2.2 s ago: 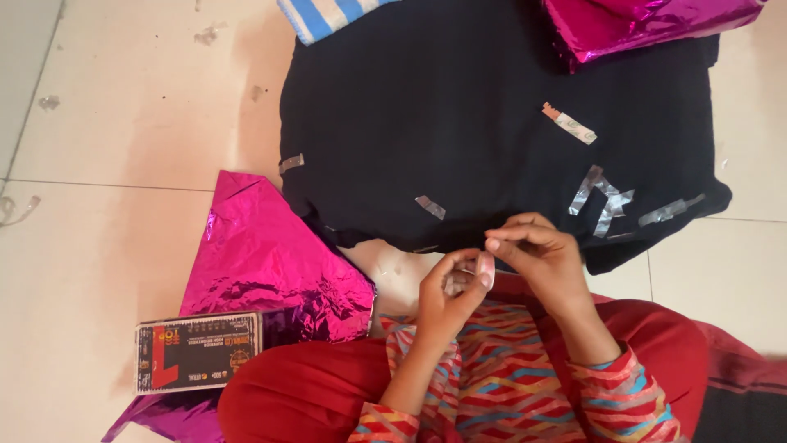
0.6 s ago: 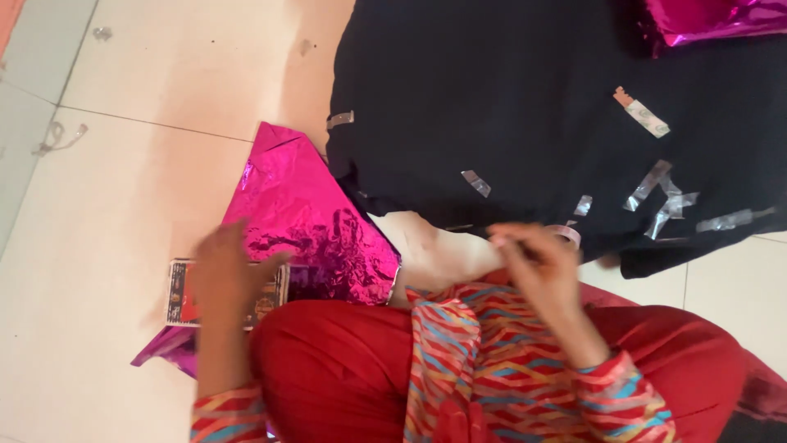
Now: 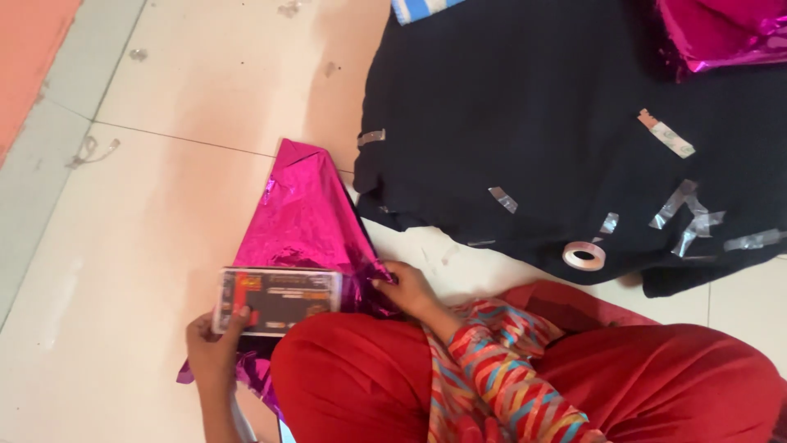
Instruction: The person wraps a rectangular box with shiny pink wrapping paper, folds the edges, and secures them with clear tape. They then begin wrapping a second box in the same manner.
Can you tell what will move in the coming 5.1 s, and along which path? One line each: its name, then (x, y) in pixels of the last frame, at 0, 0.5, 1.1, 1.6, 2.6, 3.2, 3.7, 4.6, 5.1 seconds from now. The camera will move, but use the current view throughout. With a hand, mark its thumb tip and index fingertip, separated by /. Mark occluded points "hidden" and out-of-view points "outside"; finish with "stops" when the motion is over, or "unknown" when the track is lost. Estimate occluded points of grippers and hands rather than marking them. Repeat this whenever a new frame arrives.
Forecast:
black printed rectangular box: (280, 303) (275, 270) (367, 212) (229, 216) (292, 210) (365, 212) (422, 224) (549, 186) (571, 217)
shiny pink wrapping paper sheet: (301, 240) (314, 182) outside (552, 36) (531, 114) (518, 101) (563, 133) (608, 168) (597, 131)
left hand: (241, 312)/(220, 314) (248, 316)/(187, 291) (299, 274)/(313, 232) (230, 296)/(250, 242) (263, 285)/(293, 241) (304, 265)/(320, 234) (353, 255)/(358, 224) (502, 145)/(480, 135) (466, 138)/(417, 111)
right hand: (372, 281)/(373, 269) (358, 251)/(355, 230) (672, 1)/outside (513, 181)/(456, 148) (504, 237)/(473, 189) (661, 103)/(754, 62) outside (645, 302)/(616, 267) (578, 286)/(602, 228)

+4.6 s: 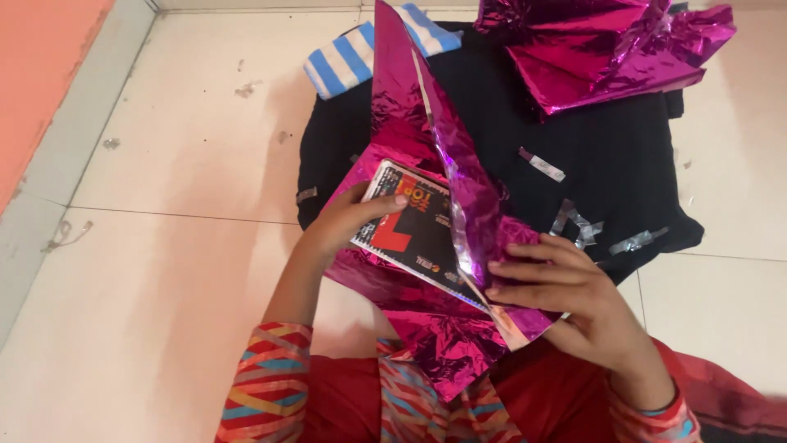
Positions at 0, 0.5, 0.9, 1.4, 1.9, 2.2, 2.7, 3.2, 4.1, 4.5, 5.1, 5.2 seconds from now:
black printed rectangular box: (421, 234) (436, 258) (398, 193) (379, 196) (385, 206) (372, 221) (372, 221) (372, 221) (397, 204) (404, 206) (390, 199) (391, 199)
shiny pink wrapping paper sheet: (461, 215) (465, 183) (432, 222) (441, 189) (442, 224) (457, 223) (448, 233) (448, 227) (443, 229) (451, 222) (447, 225) (445, 224)
left hand: (400, 201)/(394, 191) (377, 196)/(344, 176) (319, 190)/(302, 188) (405, 233)/(325, 171) (406, 228)/(307, 194) (420, 225)/(377, 153) (410, 213)/(394, 188) (410, 323)/(427, 283) (401, 231)/(372, 190) (404, 242)/(346, 208) (375, 265)/(327, 238) (355, 280)/(314, 247)
right hand: (527, 321)/(497, 294) (480, 314)/(497, 260) (463, 195)/(478, 88) (544, 83)/(532, 73) (565, 207)/(571, 192) (573, 220)/(569, 210) (503, 231)/(516, 164) (439, 227)/(413, 162) (457, 224)/(425, 154) (458, 220)/(433, 162) (430, 211)/(414, 171) (432, 211)/(415, 170)

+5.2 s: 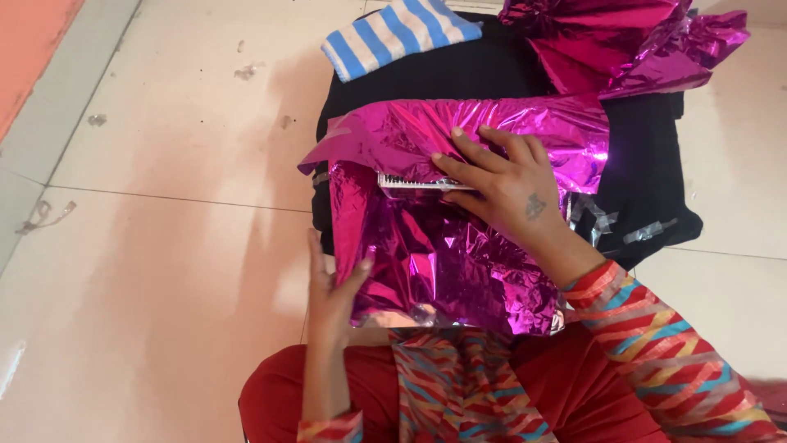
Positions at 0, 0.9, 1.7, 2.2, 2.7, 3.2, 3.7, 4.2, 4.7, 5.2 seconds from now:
black printed rectangular box: (424, 180) (441, 193) (434, 185) (430, 181) (430, 181) (456, 153) (437, 129) (427, 127) (416, 125) (407, 123)
shiny pink wrapping paper sheet: (457, 212) (453, 170) (464, 144) (454, 172) (456, 167) (427, 156) (435, 150) (441, 114) (421, 147) (444, 146)
left hand: (363, 266)/(318, 233) (427, 218)/(416, 194) (412, 138)/(388, 123) (394, 259)/(405, 245) (414, 213)/(397, 207) (374, 93)/(381, 77) (452, 166)/(411, 138) (436, 114)/(410, 90) (366, 135)/(356, 96) (387, 155)/(350, 148)
right hand: (449, 197)/(436, 155) (456, 202)/(433, 165) (571, 131)/(571, 101) (479, 181)/(462, 152) (438, 165)/(440, 151) (441, 93)/(449, 79) (448, 80)/(460, 72) (412, 140)/(417, 132) (400, 176)/(404, 171) (447, 124)/(457, 114)

